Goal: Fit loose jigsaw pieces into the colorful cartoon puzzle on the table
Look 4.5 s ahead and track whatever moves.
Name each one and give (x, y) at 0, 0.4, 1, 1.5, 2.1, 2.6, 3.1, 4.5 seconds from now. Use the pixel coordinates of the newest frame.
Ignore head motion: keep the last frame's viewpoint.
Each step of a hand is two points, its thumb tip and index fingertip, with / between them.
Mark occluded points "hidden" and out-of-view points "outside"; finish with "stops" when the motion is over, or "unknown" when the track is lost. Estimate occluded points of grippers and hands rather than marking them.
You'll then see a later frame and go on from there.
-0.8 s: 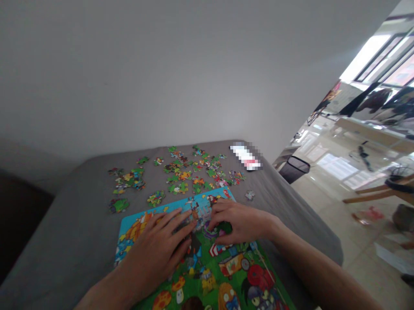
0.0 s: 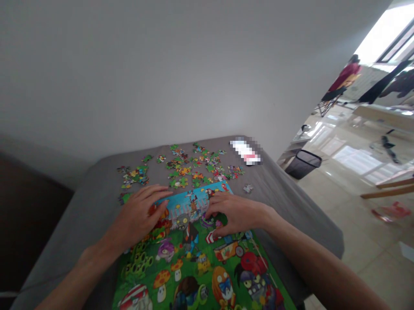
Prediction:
left hand: (168, 201)/(172, 194) (174, 212)/(179, 205) (176, 214)/(181, 199) (175, 210)/(175, 196) (169, 203)/(171, 192) (168, 205)/(169, 191) (158, 196)/(163, 187) (181, 226)/(189, 210)
right hand: (211, 242)/(205, 223) (210, 237)/(206, 225) (209, 234)/(206, 224) (201, 239)/(191, 218) (205, 213)/(195, 200) (221, 186)/(210, 187) (213, 201)/(205, 199) (215, 190)/(207, 184)

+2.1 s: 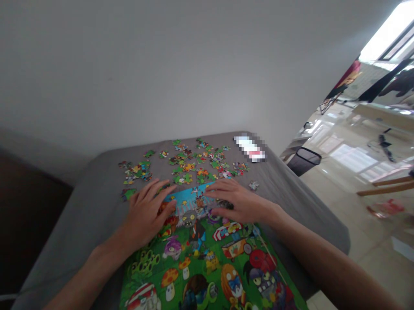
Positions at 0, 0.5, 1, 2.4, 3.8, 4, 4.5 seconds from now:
orange jigsaw piece: (202, 172) (202, 172) (202, 172) (202, 172) (202, 172) (191, 191) (174, 217)
left hand: (173, 199)/(174, 188) (172, 202)/(172, 187) (162, 192)/(166, 183) (186, 223)/(194, 207) (186, 216)/(195, 204) (158, 191)/(168, 183) (165, 204)/(170, 188)
right hand: (212, 210)/(201, 197) (227, 182)/(215, 184) (219, 198)/(210, 196) (220, 187)/(211, 181) (206, 175)/(201, 169) (196, 193)/(191, 191) (182, 221)/(179, 222)

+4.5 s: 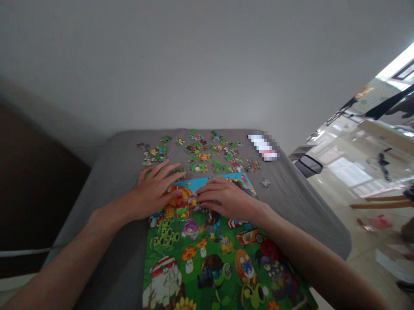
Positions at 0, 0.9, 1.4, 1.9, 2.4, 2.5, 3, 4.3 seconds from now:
orange jigsaw piece: (193, 200) (182, 200) (187, 196) (186, 195) (188, 191) (189, 191) (191, 199) (198, 188)
left hand: (181, 188)/(184, 174) (183, 185)/(187, 176) (182, 182)/(187, 175) (179, 178)/(186, 174) (189, 185)/(193, 177) (191, 186)/(194, 178) (193, 197)/(194, 190) (196, 186)/(195, 181)
right hand: (199, 205)/(195, 206) (185, 205)/(181, 206) (187, 203)/(178, 192) (188, 201)/(179, 189) (194, 194)/(181, 187) (194, 193)/(181, 187) (194, 207)/(190, 207) (198, 192)/(195, 190)

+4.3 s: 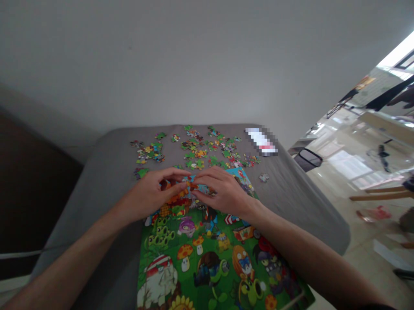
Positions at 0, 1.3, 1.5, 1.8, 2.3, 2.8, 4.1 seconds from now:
orange jigsaw piece: (192, 185) (193, 187) (194, 190) (191, 194) (189, 198) (185, 196) (186, 195)
left hand: (191, 183)/(190, 178) (184, 186)/(192, 188) (186, 189)/(190, 178) (187, 192)/(188, 178) (187, 189)/(186, 173) (168, 170)/(169, 166) (166, 170)/(173, 167)
right hand: (193, 189)/(190, 187) (199, 186)/(191, 189) (198, 187)/(190, 190) (196, 192)/(192, 194) (191, 204)/(183, 196) (190, 205)/(183, 197) (204, 169)/(198, 165)

